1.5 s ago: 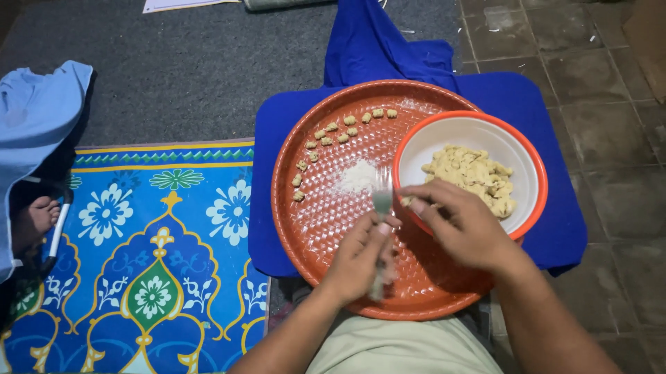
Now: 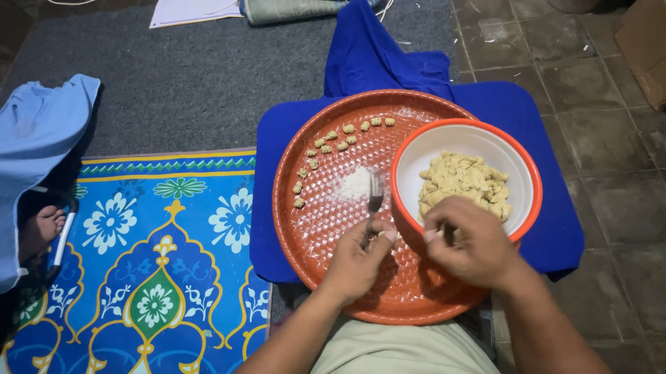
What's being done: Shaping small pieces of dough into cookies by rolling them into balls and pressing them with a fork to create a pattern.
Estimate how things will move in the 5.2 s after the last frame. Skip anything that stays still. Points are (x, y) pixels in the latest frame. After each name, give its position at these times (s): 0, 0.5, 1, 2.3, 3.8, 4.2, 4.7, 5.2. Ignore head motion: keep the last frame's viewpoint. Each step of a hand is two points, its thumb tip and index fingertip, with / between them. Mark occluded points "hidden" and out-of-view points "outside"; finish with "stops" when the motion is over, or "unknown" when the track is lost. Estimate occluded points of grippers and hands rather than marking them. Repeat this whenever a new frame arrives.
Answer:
metal fork: (371, 220) (358, 221) (353, 228) (381, 246) (386, 239) (388, 243) (384, 252) (400, 266)
small piece of dough: (391, 236) (391, 224) hidden (429, 215) (415, 207) (403, 215) (399, 223) (401, 230)
left hand: (392, 238)/(395, 234) (387, 233)/(389, 226) (392, 238)/(387, 221) (371, 226)/(411, 245) (381, 236)/(396, 215) (379, 237)/(404, 234) (389, 241)/(392, 217) (397, 247)/(407, 222)
right hand: (426, 231)/(426, 229) (454, 206)/(457, 196) (398, 238)/(393, 226) (426, 226)/(426, 214) (417, 219)/(410, 194) (401, 227)/(401, 207) (398, 235)/(397, 216) (404, 232)/(406, 213)

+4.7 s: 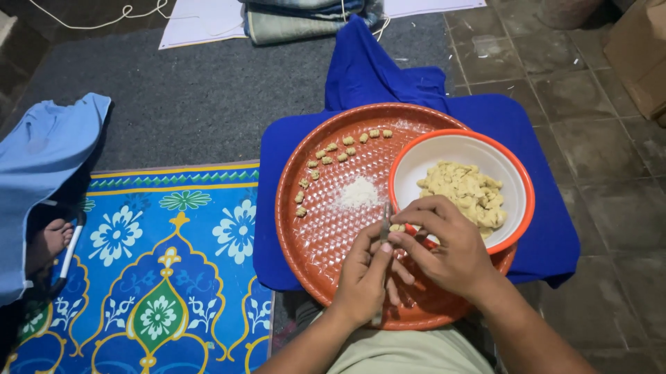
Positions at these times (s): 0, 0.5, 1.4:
metal fork: (383, 258) (399, 271) (393, 277)
small piece of dough: (396, 229) (399, 236) (404, 249)
left hand: (388, 247)/(391, 224) (395, 253)/(405, 229) (395, 248)/(407, 250)
right hand: (396, 241)/(394, 223) (402, 238)/(403, 219) (411, 259)/(401, 238)

